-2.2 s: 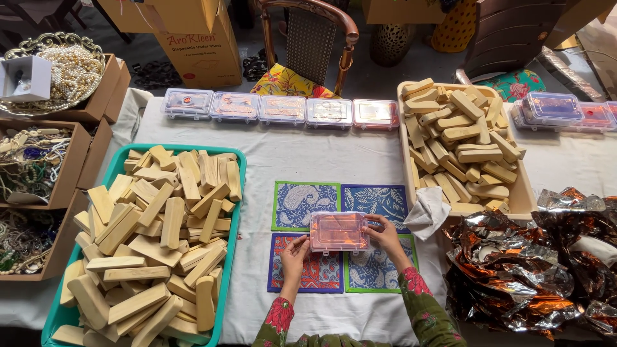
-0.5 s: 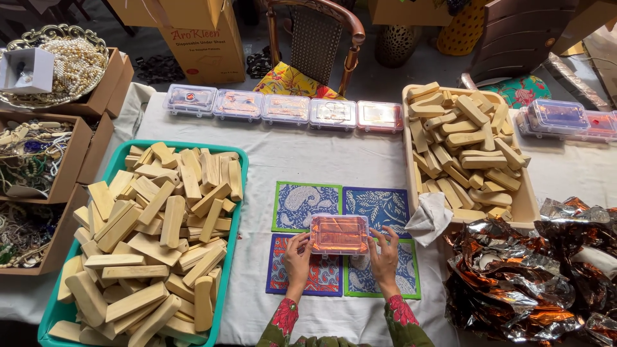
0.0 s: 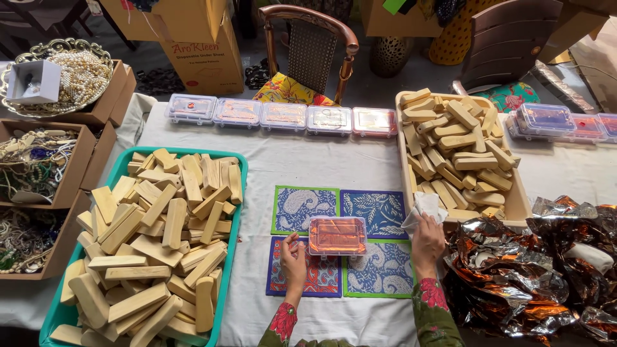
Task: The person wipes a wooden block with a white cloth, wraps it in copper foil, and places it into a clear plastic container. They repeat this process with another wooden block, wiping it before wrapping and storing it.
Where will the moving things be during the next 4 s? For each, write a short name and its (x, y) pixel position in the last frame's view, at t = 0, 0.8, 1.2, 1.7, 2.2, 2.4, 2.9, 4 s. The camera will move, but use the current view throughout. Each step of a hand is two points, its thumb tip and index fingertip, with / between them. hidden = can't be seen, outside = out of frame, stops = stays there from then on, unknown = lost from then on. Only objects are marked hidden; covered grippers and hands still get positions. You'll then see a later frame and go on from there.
white cloth: (425, 209) (368, 220) (341, 236) (333, 225) (343, 236) (339, 232) (350, 240) (339, 240)
left hand: (301, 243)/(295, 233) (333, 234)/(327, 220) (320, 223)/(317, 207) (339, 249)/(334, 222) (310, 241)/(308, 229) (310, 241)/(307, 229) stops
right hand: (416, 223)/(419, 213) (380, 213)/(386, 200) (373, 243)/(376, 226) (336, 240)/(336, 219) (327, 237)/(330, 215) (319, 228)/(324, 207) (341, 238)/(343, 218) (313, 246)/(307, 227)

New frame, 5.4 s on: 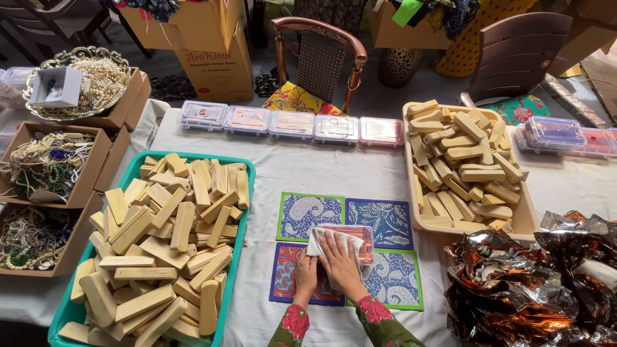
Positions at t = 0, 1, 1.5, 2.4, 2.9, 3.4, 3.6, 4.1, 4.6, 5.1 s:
clear plastic container with copper foil contents: (344, 244) (343, 242) (343, 246) (346, 248) (347, 246) (351, 248) (351, 243) (352, 229) (339, 230) (338, 230)
white cloth: (334, 245) (356, 247) (366, 246) (435, 251) (426, 267) stops
left hand: (315, 254)/(316, 248) (315, 250)/(314, 238) (316, 251)/(316, 239) (317, 253)/(314, 242) (315, 250)/(313, 244) (326, 259)/(322, 251) (325, 257)/(312, 248) (328, 243)/(314, 236) (315, 243)/(303, 238) (314, 243)/(303, 237)
right hand: (322, 257)/(322, 234) (346, 254)/(348, 234) (368, 256)/(374, 240) (412, 264)/(432, 248) (371, 265)/(384, 251) (373, 261)/(378, 254) (376, 259)/(379, 251) (369, 244)/(361, 244) (421, 205)/(416, 198) (437, 210)/(428, 201)

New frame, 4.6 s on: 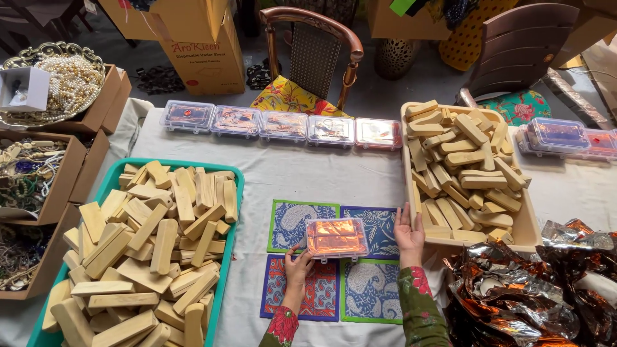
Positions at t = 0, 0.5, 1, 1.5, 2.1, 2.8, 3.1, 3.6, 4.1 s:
clear plastic container with copper foil contents: (335, 238) (334, 238) (337, 231) (334, 226) (330, 226) (350, 156) (367, 126) (380, 114) (383, 112)
left hand: (310, 253)/(298, 246) (309, 253)/(298, 245) (311, 251)/(298, 244) (309, 252)/(296, 245) (310, 251)/(298, 244) (327, 175)/(323, 170) (343, 141)/(340, 139) (359, 134)/(353, 132) (356, 131)/(348, 128)
right hand: (421, 212)/(416, 204) (438, 219)/(428, 208) (412, 180)/(417, 165) (420, 176)/(413, 160) (415, 172)/(411, 156) (369, 233)/(376, 222) stops

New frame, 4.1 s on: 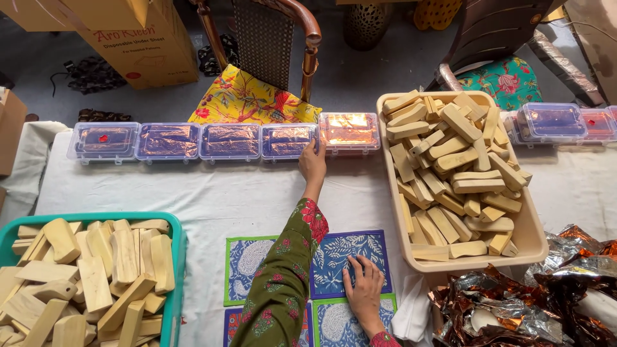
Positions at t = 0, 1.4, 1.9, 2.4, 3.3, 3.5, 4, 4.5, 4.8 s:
clear plastic container with copper foil contents: (349, 131) (351, 155) stops
white cloth: (413, 308) (388, 284) (323, 309) (320, 309) (320, 311) (321, 307) (290, 318) (330, 307) (319, 306)
pale wooden block: hidden hidden hidden hidden (422, 219) (375, 249) (308, 340) hidden hidden
pale wooden block: hidden hidden hidden hidden (436, 228) (397, 263) outside hidden hidden
left hand: (323, 143)/(314, 139) (337, 336)/(330, 313) (307, 309)/(305, 292) (303, 315)/(300, 298) (306, 313)/(304, 305) (304, 310)/(303, 310) (285, 332)/(278, 325) outside/(300, 325) (288, 317)/(285, 305)
right hand: (344, 271)/(351, 257) (397, 302)/(403, 284) (374, 294)/(383, 276) (419, 248)/(422, 229) (420, 230)/(436, 219) (378, 259)/(384, 239) (320, 318)/(330, 282) (351, 309)/(347, 294) (337, 335)/(340, 301)

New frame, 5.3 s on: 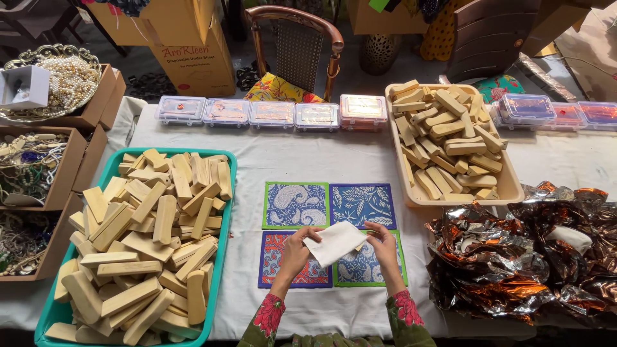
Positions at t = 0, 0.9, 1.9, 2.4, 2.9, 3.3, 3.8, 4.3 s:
white cloth: (335, 243) (361, 247) (341, 241) (342, 238) (337, 261) (351, 243) (359, 225) (334, 252)
pale wooden block: hidden (325, 242) (342, 247) (340, 243) (332, 244) (340, 246) (355, 242) (328, 226)
left hand: (313, 244)/(320, 239) (320, 248)/(326, 235) (336, 251)/(337, 253) (343, 259)/(323, 241) (327, 236)/(317, 219) (335, 251)/(334, 234) (351, 264)/(352, 253) (331, 242)/(309, 216)
right hand: (364, 240)/(360, 225) (374, 240)/(357, 229) (352, 235)/(343, 229) (349, 232)/(342, 228) (339, 241)/(330, 242) (353, 232)/(343, 235) (368, 226)/(352, 225) (337, 233)/(328, 231)

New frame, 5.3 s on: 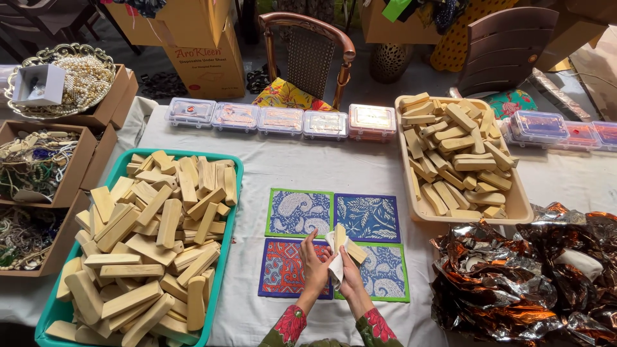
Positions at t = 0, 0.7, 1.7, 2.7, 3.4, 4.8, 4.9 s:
white cloth: (335, 260) (358, 232) (358, 236) (358, 247) (345, 263) (350, 248) (354, 243)
pale wooden block: (339, 240) (354, 252) (358, 256) (353, 259) (338, 244) (339, 254) (338, 254)
left hand: (337, 256)/(314, 230) (350, 267)/(339, 248) (356, 277)/(348, 252) (347, 257)/(348, 248) (340, 266)/(333, 239) (338, 265)/(338, 244) (333, 261)/(328, 243)
right hand: (343, 246)/(330, 244) (368, 236)/(358, 231) (374, 240)/(356, 238) (370, 241)/(358, 242) (347, 250)/(340, 242) (350, 245)/(345, 247) (364, 238)/(355, 240)

